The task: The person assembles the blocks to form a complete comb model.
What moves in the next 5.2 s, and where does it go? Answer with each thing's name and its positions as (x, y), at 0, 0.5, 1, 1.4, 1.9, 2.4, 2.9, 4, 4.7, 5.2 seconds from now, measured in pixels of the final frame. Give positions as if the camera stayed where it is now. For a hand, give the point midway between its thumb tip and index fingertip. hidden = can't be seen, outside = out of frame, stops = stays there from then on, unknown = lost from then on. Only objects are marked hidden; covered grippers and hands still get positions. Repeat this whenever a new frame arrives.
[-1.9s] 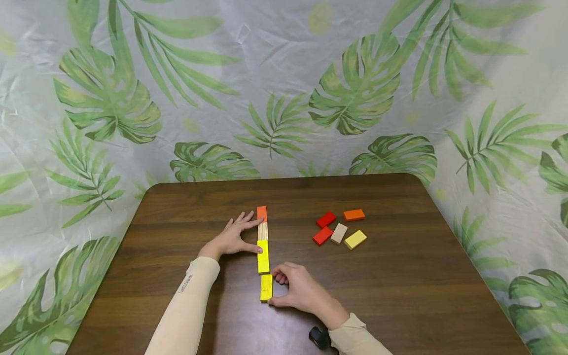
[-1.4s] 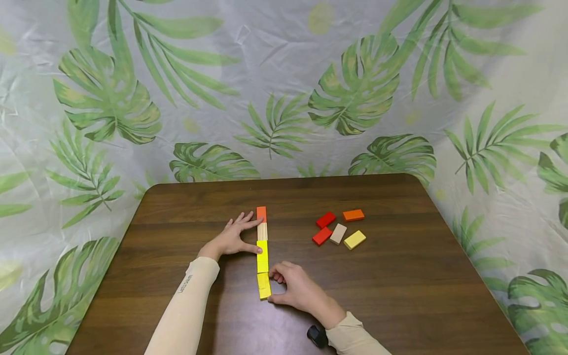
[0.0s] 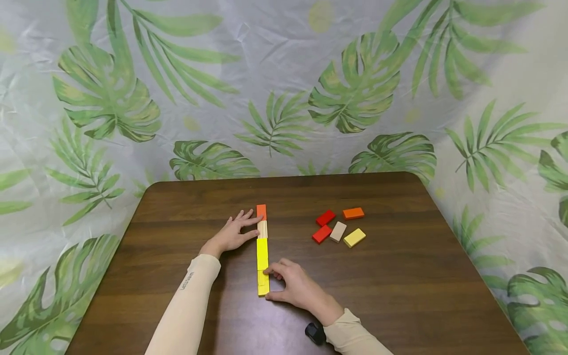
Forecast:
right hand: (270, 284) (270, 285) (271, 285) (271, 285) (270, 285) (270, 285) (270, 283) (308, 254) (364, 234) (368, 234)

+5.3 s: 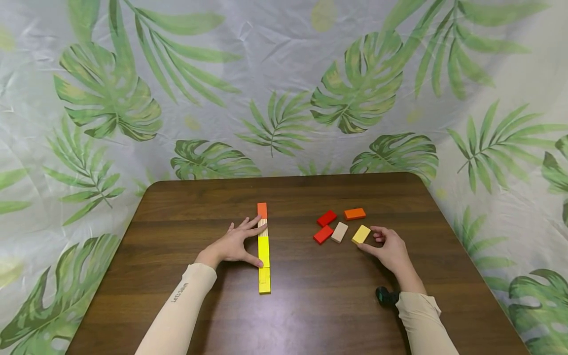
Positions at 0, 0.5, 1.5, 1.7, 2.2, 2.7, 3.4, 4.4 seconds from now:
pale yellow block: (361, 235) (361, 235) (329, 252) (316, 261) (289, 290) (270, 307) (265, 309) (264, 308)
right hand: (369, 235) (368, 236) (337, 254) (325, 264) (298, 290) (280, 305) (274, 308) (271, 305)

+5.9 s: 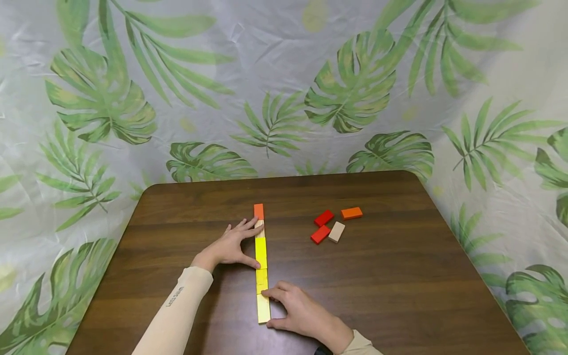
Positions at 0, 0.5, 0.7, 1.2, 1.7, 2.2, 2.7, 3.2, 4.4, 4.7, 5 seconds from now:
dark red block: (324, 218) (324, 218) (324, 218) (324, 218) (324, 218) (324, 218) (318, 214) (296, 204) (273, 206) stops
left hand: (269, 244) (261, 223) (260, 219) stops
right hand: (270, 307) (288, 280) (307, 250) (338, 212) (336, 212) (334, 214) (330, 214) (308, 205) (285, 205) stops

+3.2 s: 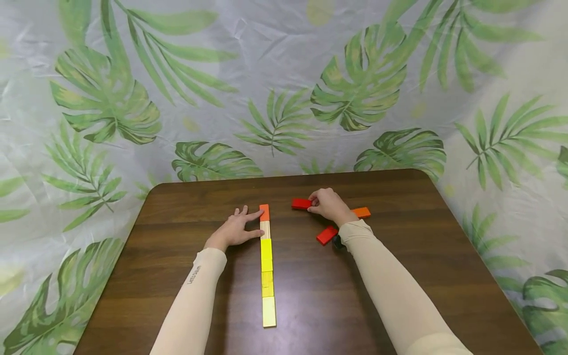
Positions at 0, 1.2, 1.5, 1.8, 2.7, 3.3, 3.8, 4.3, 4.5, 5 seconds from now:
dark red block: (302, 204) (278, 206) stops
right hand: (314, 205) (291, 205) (291, 206) (290, 206) (297, 207) (303, 210) (321, 214) (331, 224) (334, 226) (334, 228)

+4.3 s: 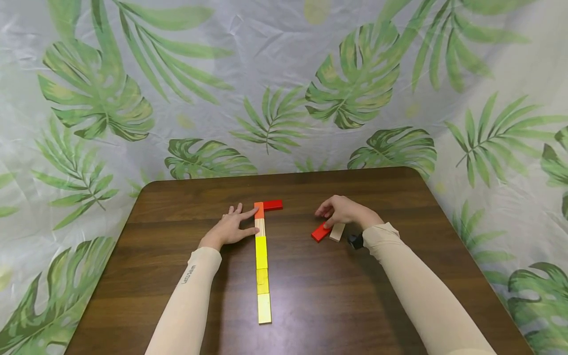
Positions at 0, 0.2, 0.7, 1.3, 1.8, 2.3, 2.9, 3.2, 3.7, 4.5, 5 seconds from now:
bright red block: (320, 232) (320, 232) (319, 230) (317, 228) (314, 227) (296, 221) (279, 219) (274, 219) stops
right hand: (325, 221) (328, 223) (328, 224) (327, 225) (323, 226) (308, 221) (290, 220) (286, 219) (286, 219) (290, 218) (303, 216)

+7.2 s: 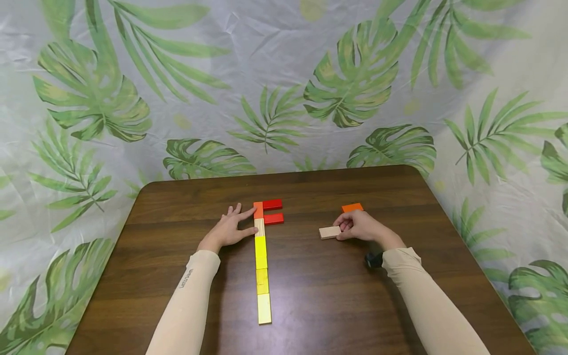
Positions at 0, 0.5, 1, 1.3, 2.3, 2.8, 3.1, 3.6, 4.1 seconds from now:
plain beige wooden block: (330, 233) (313, 231) (289, 231) (281, 233) (276, 235) stops
right hand: (341, 232) (324, 231) (301, 232) (293, 234) (286, 235) (287, 235) (290, 233) (316, 218) (351, 202)

